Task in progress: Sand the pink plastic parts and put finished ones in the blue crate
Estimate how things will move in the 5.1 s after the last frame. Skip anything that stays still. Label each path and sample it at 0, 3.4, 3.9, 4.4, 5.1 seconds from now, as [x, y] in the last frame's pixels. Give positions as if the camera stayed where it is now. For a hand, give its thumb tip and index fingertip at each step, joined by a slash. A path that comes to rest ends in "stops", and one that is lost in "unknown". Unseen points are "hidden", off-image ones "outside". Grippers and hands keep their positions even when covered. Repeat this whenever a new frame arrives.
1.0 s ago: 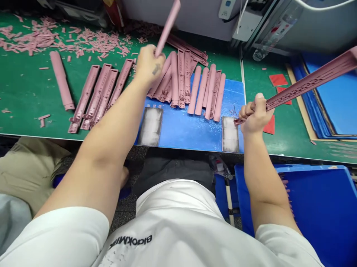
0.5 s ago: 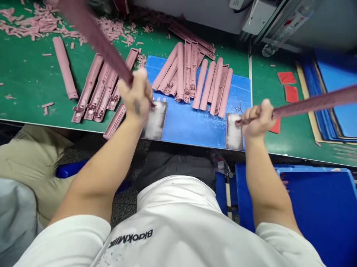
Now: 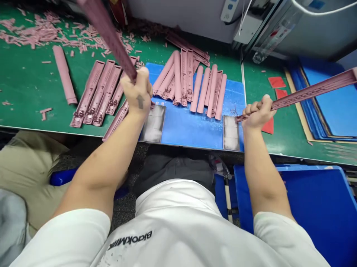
long pink plastic part: [116, 46] hidden [151, 82] [133, 67] [133, 136]
long pink plastic part: [298, 96] [256, 104] [266, 105] [283, 108] [243, 146]
right hand: [269, 104]/[264, 124] [250, 103]/[241, 125] [257, 108]/[243, 129] [256, 115]/[248, 131] [247, 152]/[248, 138]

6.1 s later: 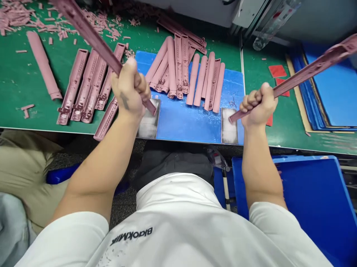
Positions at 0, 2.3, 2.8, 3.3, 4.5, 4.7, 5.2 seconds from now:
long pink plastic part: [103, 50] hidden [120, 40] [137, 44] [120, 39] [125, 107] [193, 73]
long pink plastic part: [293, 80] [259, 65] [281, 69] [276, 71] [285, 68] [262, 130] [207, 79]
right hand: [263, 87]/[252, 105] [238, 71]/[238, 89] [257, 73]/[245, 95] [263, 80]/[247, 101] [260, 82]/[246, 101] [244, 103]/[238, 104] [234, 90]/[229, 81]

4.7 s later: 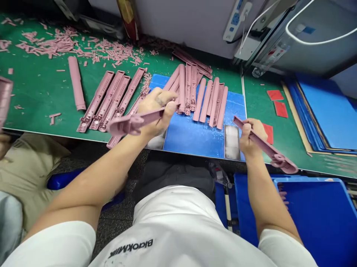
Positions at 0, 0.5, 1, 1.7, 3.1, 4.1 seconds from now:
long pink plastic part: [144, 119] [201, 91] stops
long pink plastic part: [263, 145] [213, 96] stops
worn whitish sanding pads: [158, 139] [158, 139] [163, 129] [158, 131] [153, 138] [162, 162]
worn whitish sanding pads: [232, 142] [232, 142] [232, 139] [230, 140] [233, 151] [214, 183]
left hand: [179, 99]/[181, 96] [182, 89]/[189, 80] [160, 118]/[165, 112] [160, 117]/[162, 113] [148, 127]/[147, 125] [155, 158]/[151, 158]
right hand: [246, 119]/[241, 119] [237, 106]/[232, 98] [228, 128]/[227, 123] [229, 126]/[228, 123] [230, 150]/[228, 143] [209, 185]/[208, 174]

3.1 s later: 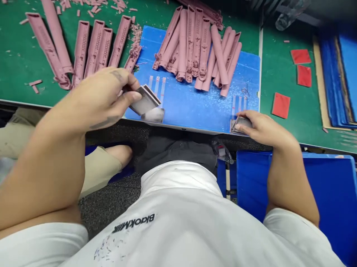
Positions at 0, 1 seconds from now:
worn whitish sanding pads: [147, 104] [161, 133]
worn whitish sanding pads: [241, 125] [217, 157]
left hand: [143, 96]/[142, 94] [153, 131]/[148, 130]
right hand: [236, 125]/[234, 118] [212, 159]/[211, 149]

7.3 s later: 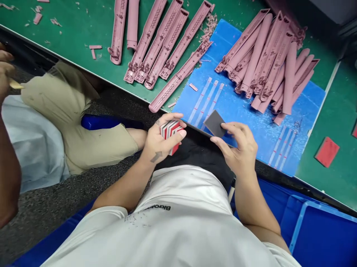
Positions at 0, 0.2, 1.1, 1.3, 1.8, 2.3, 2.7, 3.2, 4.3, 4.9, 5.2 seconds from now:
stack of red and grey sanding pads: [172, 132] [175, 133] [149, 125] [168, 131] [174, 135] [175, 136] [180, 138] [174, 119] [177, 111] [184, 118] [199, 138]
dark grey sanding pad with red back: [215, 124] [202, 116] [196, 126] [205, 118] [199, 120] stops
dark grey sanding pad with red back: hidden hidden hidden hidden hidden hidden hidden [189, 129] [206, 103] stops
left hand: [189, 134]/[183, 118] [185, 140]/[185, 114] [166, 130]/[165, 110] [179, 139]/[183, 116] [184, 142]/[189, 119] [182, 142]/[189, 120] [178, 142]/[188, 115] [188, 115]/[185, 113] [194, 115]/[190, 99] [189, 122]/[199, 103] [190, 131]/[204, 124]
right hand: [209, 139]/[216, 127] [205, 126]/[209, 115] [195, 139]/[196, 128] [205, 129]/[207, 120] [201, 131]/[203, 121] [200, 130]/[203, 121] [206, 132]/[203, 119] [187, 151]/[188, 134] [214, 104]/[213, 99] [212, 107]/[211, 102] [213, 107]/[212, 99]

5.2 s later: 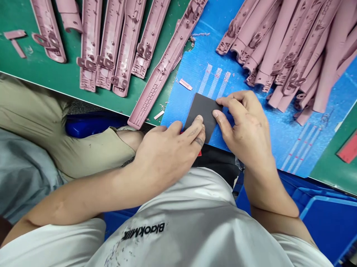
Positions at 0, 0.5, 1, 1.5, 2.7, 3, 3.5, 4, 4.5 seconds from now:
stack of red and grey sanding pads: [199, 153] [198, 146] [187, 123] [143, 85] [182, 106] [203, 125] [206, 115] [187, 95] [164, 131]
dark grey sanding pad with red back: hidden hidden [188, 154] [244, 95] [214, 84] [214, 86] [219, 89] [216, 96] [216, 96]
left hand: [187, 146]/[205, 132] [190, 142]/[208, 123] [229, 115]/[208, 110] [176, 77]/[164, 64] [194, 116]/[201, 87] [193, 125]/[210, 104] [198, 115]/[207, 98] [185, 106]/[201, 76] [179, 137]/[181, 109]
right hand: [216, 113]/[213, 99] [223, 133]/[207, 125] [199, 143]/[197, 129] [242, 106]/[254, 89] [216, 91]/[218, 79] [215, 89]/[216, 76] [229, 116]/[212, 101] [222, 110]/[203, 94] [215, 100]/[202, 85]

